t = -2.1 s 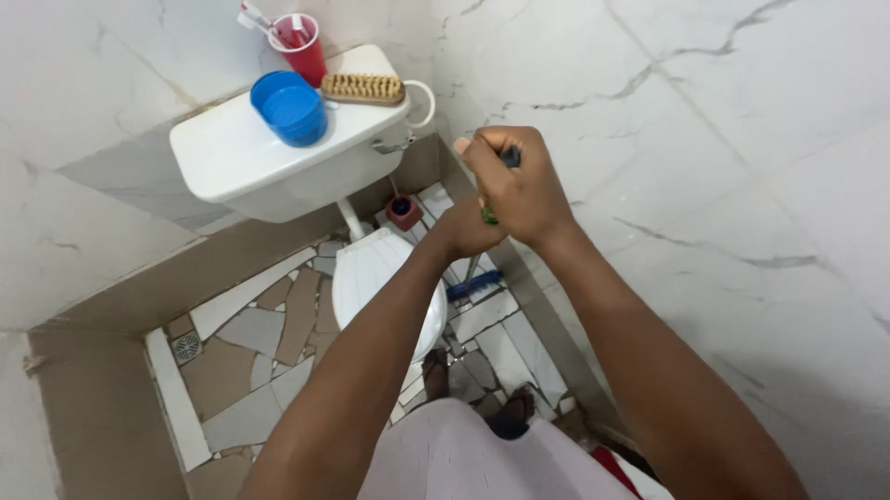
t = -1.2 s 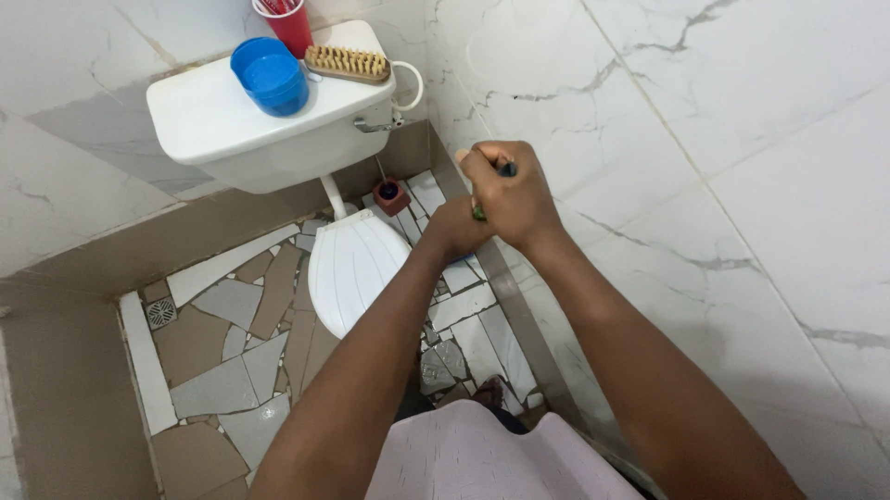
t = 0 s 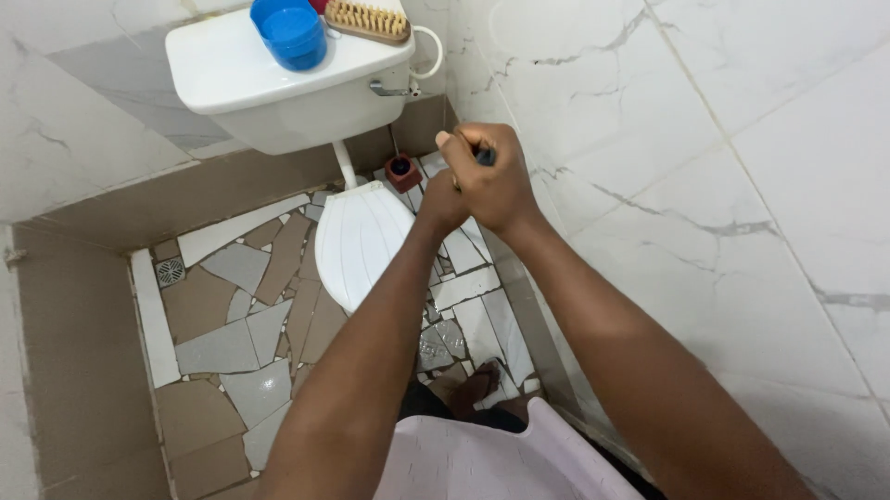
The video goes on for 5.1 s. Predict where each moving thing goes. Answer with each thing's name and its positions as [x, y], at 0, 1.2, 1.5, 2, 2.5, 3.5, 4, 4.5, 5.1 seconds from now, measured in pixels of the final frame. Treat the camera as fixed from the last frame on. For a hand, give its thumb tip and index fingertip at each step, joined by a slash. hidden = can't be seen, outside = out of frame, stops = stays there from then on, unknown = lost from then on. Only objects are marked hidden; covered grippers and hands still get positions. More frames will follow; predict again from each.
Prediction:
green-handled broom with blue bristles: [456, 187] [471, 223] [472, 232] [442, 247] [409, 267] [382, 287] [360, 282] [370, 307] [291, 324]
left hand: [489, 188]/[482, 187] [502, 211]/[497, 210] [492, 224]/[488, 240] [467, 227]/[460, 256] [440, 247]/[436, 268] [412, 259]/[412, 294] [394, 256]/[393, 281] [404, 279]/[404, 310] [328, 292]/[331, 313]
right hand: [442, 138]/[471, 176] [448, 183]/[489, 211] [440, 170]/[468, 209] [392, 167]/[415, 205] [350, 215]/[392, 249] [302, 214]/[336, 251] [284, 230]/[327, 264] [292, 253]/[326, 282] [199, 295]/[249, 310]

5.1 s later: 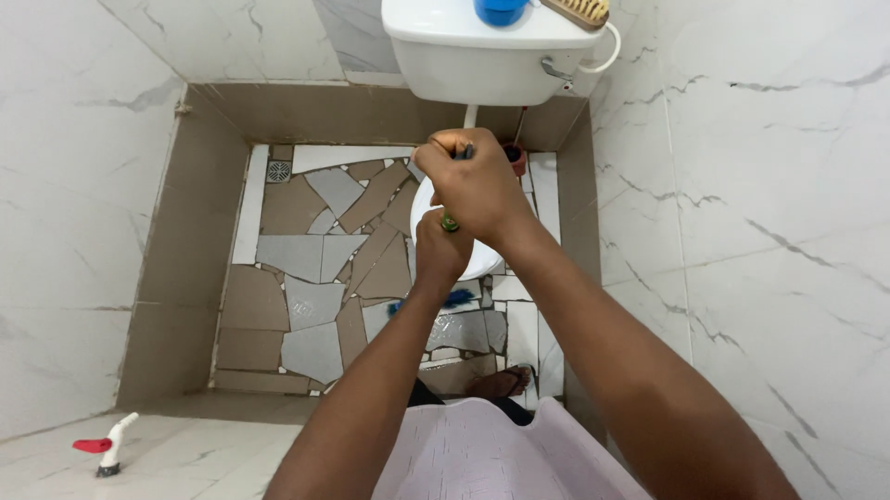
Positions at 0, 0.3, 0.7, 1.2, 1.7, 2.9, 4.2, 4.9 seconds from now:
green-handled broom with blue bristles: [449, 224] [457, 236] [521, 228] [619, 193] [624, 225] [659, 263] [644, 418] [584, 435]
left hand: [472, 216]/[463, 236] [473, 225]/[472, 246] [543, 216]/[530, 250] [639, 197]/[629, 195] [640, 229]/[623, 226] [662, 310]/[650, 301] [634, 453]/[646, 444] [573, 470]/[575, 463]
right hand: [423, 155]/[454, 185] [421, 161]/[447, 192] [502, 134]/[518, 172] [636, 116]/[657, 160] [644, 157]/[678, 186] [728, 191]/[712, 244] [728, 424]/[683, 463] [663, 436]/[616, 465]

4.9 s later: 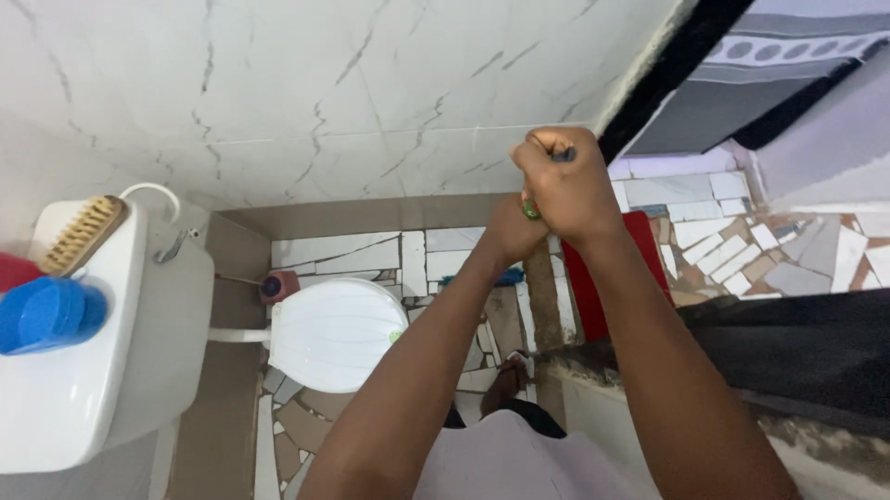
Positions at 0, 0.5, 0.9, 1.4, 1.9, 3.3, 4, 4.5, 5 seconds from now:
green-handled broom with blue bristles: [530, 210] [525, 188] [508, 205] [509, 223] [510, 259] [526, 295] [512, 254] [528, 239] [525, 214]
left hand: [561, 218]/[556, 216] [563, 177]/[552, 202] [542, 212]/[542, 208] [552, 220]/[552, 222] [568, 255]/[578, 213] [582, 286]/[603, 251] [565, 230]/[572, 206] [558, 252]/[551, 257] [564, 225]/[560, 207]
right hand: [518, 149]/[546, 183] [563, 72]/[542, 162] [527, 130]/[521, 196] [531, 113]/[508, 200] [551, 131]/[526, 204] [558, 156]/[548, 216] [566, 112]/[543, 183] [562, 107]/[551, 185] [575, 94]/[556, 164]

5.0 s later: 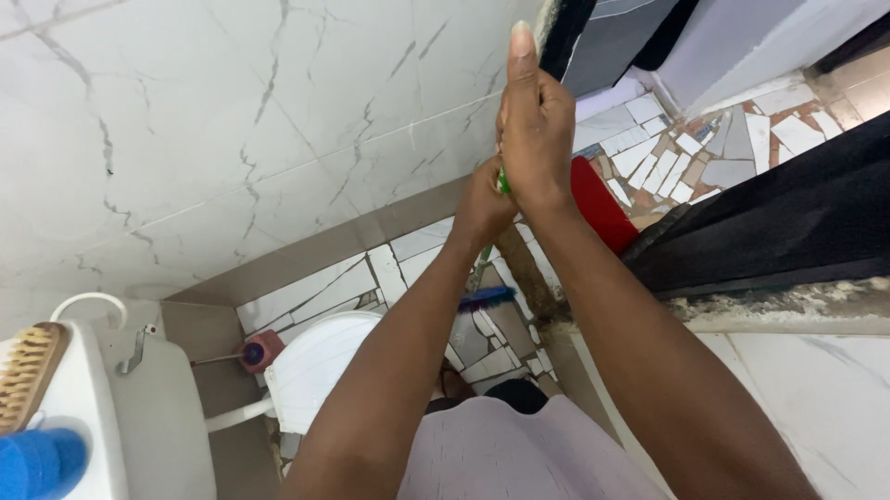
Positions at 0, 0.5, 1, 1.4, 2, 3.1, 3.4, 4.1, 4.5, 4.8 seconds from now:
green-handled broom with blue bristles: [502, 187] [497, 162] [503, 185] [544, 189] [502, 186] [509, 193] [494, 207] [496, 207] [487, 214] [490, 228]
left hand: [537, 187]/[527, 171] [526, 159]/[528, 163] [533, 191]/[515, 198] [574, 196]/[562, 199] [523, 184]/[512, 200] [534, 191]/[525, 184] [520, 213]/[513, 200] [514, 219]/[522, 198] [510, 220]/[506, 205] [516, 235]/[512, 222]
right hand: [525, 51]/[523, 127] [504, 6]/[519, 65] [561, 72]/[552, 118] [615, 60]/[604, 111] [528, 66]/[536, 114] [539, 94]/[531, 151] [510, 141]/[517, 194] [502, 125]/[518, 190] [488, 160]/[502, 208] [484, 171]/[501, 226]

